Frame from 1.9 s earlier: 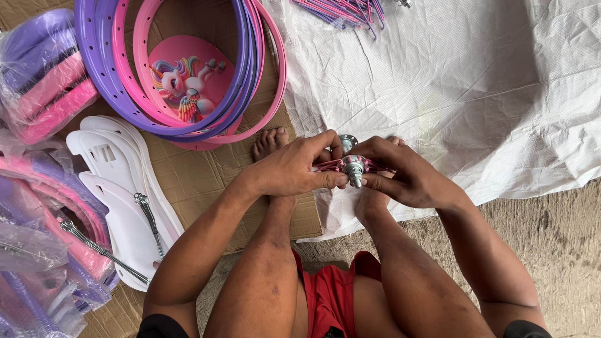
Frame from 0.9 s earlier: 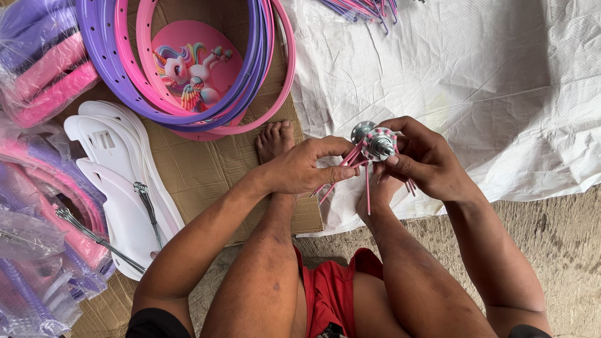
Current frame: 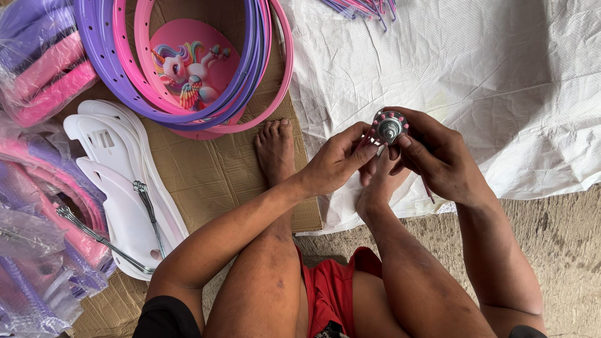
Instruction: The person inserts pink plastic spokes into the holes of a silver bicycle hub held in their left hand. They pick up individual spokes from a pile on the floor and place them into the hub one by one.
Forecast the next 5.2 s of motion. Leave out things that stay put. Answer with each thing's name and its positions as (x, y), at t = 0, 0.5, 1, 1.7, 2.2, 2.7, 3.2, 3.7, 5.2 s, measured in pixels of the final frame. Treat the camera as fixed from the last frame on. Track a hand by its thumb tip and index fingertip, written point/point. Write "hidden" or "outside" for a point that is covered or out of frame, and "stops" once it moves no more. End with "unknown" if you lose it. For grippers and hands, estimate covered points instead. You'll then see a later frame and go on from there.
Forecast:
silver bicycle hub with pink spokes: (389, 127) (375, 134) (370, 128) (364, 128) (361, 143) (348, 141) (341, 133) (337, 134) (313, 133)
left hand: (372, 150)/(380, 145) (356, 149)/(352, 150) (340, 150)/(345, 137) (378, 161)/(364, 132) (354, 133)/(363, 117) (343, 141)/(347, 120) (342, 146)/(348, 117) (340, 148)/(341, 117) (320, 139)/(320, 123)
right hand: (403, 138)/(388, 112) (390, 150)/(380, 122) (390, 155)/(384, 143) (388, 144)/(373, 134) (378, 128)/(373, 114) (358, 155)/(351, 143) (369, 146)/(378, 118) (354, 140)/(351, 119) unknown

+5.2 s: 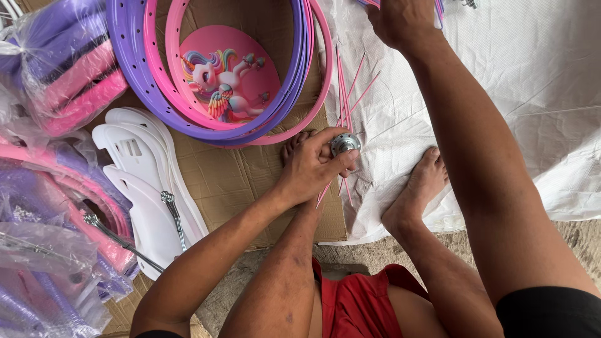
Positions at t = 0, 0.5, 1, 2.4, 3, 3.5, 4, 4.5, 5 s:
silver bicycle hub with pink spokes: (345, 146) (349, 145) (348, 146) (327, 143) (365, 151) (361, 151) (361, 153) (368, 164) (369, 169)
bundle of pink and purple spokes: (374, 3) outside outside (456, 113) (465, 123) (468, 119) stops
pink spoke: hidden hidden hidden hidden hidden hidden (467, 126) (438, 149) (390, 183)
left hand: (353, 154)/(351, 135) (356, 155)/(356, 137) (355, 155)/(356, 139) (332, 145)/(335, 133) (373, 158)/(373, 143) (368, 156)/(370, 141) (360, 157)/(367, 142) (371, 175)/(377, 151) (374, 183)/(376, 157)

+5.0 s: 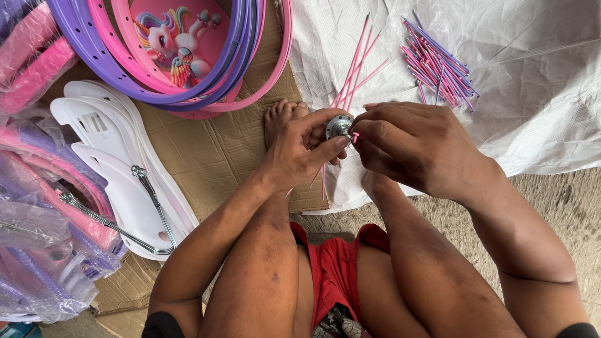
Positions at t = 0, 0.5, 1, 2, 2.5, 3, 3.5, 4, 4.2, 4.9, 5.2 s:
silver bicycle hub with pink spokes: (340, 129) (337, 119) (327, 113) (319, 114) (321, 111) (324, 112) (331, 120) (340, 122) (338, 122) (330, 109) (329, 112)
pink spoke: (354, 137) (347, 131) (337, 127) (331, 125) (335, 120) (337, 123) hidden hidden hidden hidden hidden
pink spoke: hidden hidden hidden (443, 73) (394, 117) (430, 98) (392, 85) (372, 114) (388, 131) (344, 128) (341, 133)
left hand: (343, 141)/(348, 117) (332, 133)/(345, 105) (326, 128)/(335, 103) (323, 127)/(327, 108) (325, 124)/(330, 105) (328, 123)/(333, 99) (336, 126)/(348, 109) (352, 140)/(352, 111) (347, 138)/(348, 111) (326, 120)/(339, 105) (323, 118)/(340, 106)
right hand: (363, 149)/(365, 129) (395, 114)/(402, 97) (410, 89)/(425, 81) (428, 59)/(431, 59) (396, 102)/(383, 90) (389, 106)/(374, 107) (357, 120)/(362, 110) (364, 133)/(362, 117) (369, 141)/(367, 127) (387, 131)/(386, 114) (352, 140)/(353, 107)

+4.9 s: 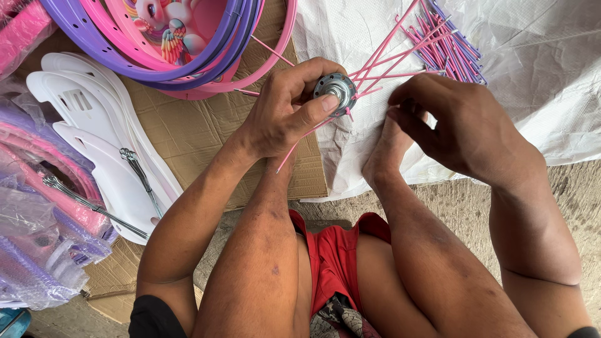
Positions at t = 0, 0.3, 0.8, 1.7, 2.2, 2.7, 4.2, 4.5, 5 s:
silver bicycle hub with pink spokes: (335, 93) (335, 96) (340, 103) (329, 92) (326, 88) (322, 86) (330, 91) (339, 108) (337, 115)
pink spoke: (349, 114) (347, 119) (368, 111) (357, 119) (346, 144) (345, 142) (363, 93) (382, 116) (374, 138)
left hand: (333, 105)/(345, 89) (329, 102)/(346, 90) (345, 117)/(349, 98) (329, 96)/(338, 88) (324, 92)/(336, 84) (320, 89)/(334, 81) (334, 94)/(334, 91) (348, 138)/(347, 94) (342, 136)/(345, 106)
right hand: (394, 118)/(394, 100) (356, 127)/(359, 92) (375, 120)/(375, 108) (351, 142)/(338, 133) (353, 163)/(327, 134) (355, 162)/(328, 136) (364, 108)/(369, 97) (378, 113)/(380, 94) (383, 123)/(376, 108)

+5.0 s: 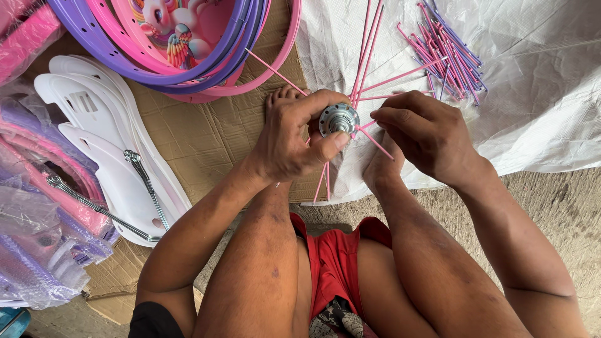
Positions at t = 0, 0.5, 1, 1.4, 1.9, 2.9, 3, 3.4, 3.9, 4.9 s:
silver bicycle hub with pink spokes: (339, 120) (336, 112) (341, 113) (338, 116) (347, 118) (341, 116) (338, 114) (340, 115) (330, 102) (335, 121)
pink spoke: (376, 143) (371, 146) (357, 135) (353, 152) (370, 151) (518, 83) (494, 70) hidden hidden hidden
pink spoke: hidden hidden hidden hidden hidden hidden hidden hidden (445, 58) (354, 127)
left hand: (343, 141)/(347, 112) (344, 130)/(343, 105) (358, 132)/(346, 106) (348, 132)/(345, 101) (351, 134)/(349, 107) (352, 128)/(345, 105) (346, 126)/(342, 105) (348, 128)/(343, 106) (337, 111)/(336, 94) (338, 113)/(346, 119)
right hand: (384, 129)/(377, 114) (378, 146)/(375, 133) (361, 131)/(363, 119) (352, 148)/(357, 138) (366, 126)/(380, 109) (530, 49)/(533, 46) (508, 21)/(504, 22) (433, 47)/(439, 43) (440, 63)/(436, 58) (376, 98)/(372, 88)

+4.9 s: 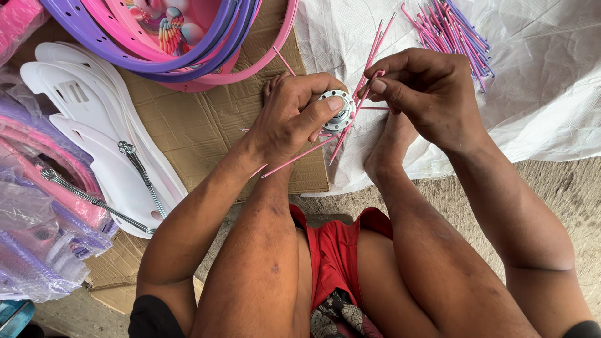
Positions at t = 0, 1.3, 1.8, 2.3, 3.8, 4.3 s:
silver bicycle hub with pink spokes: (335, 110) (345, 109) (344, 105) (330, 104) (315, 105) (317, 108)
pink spoke: (355, 115) (385, 134) (378, 133) (347, 113) hidden hidden
left hand: (338, 101)/(347, 107) (354, 126)/(353, 104) (355, 126)/(352, 100) (345, 127)/(342, 99) (325, 128)/(328, 97) (329, 132)/(332, 101)
right hand: (379, 85)/(374, 74) (410, 149)/(418, 127) (386, 144)/(395, 129) (372, 148)/(370, 130) (455, 28)/(454, 25) (449, 20)/(450, 9)

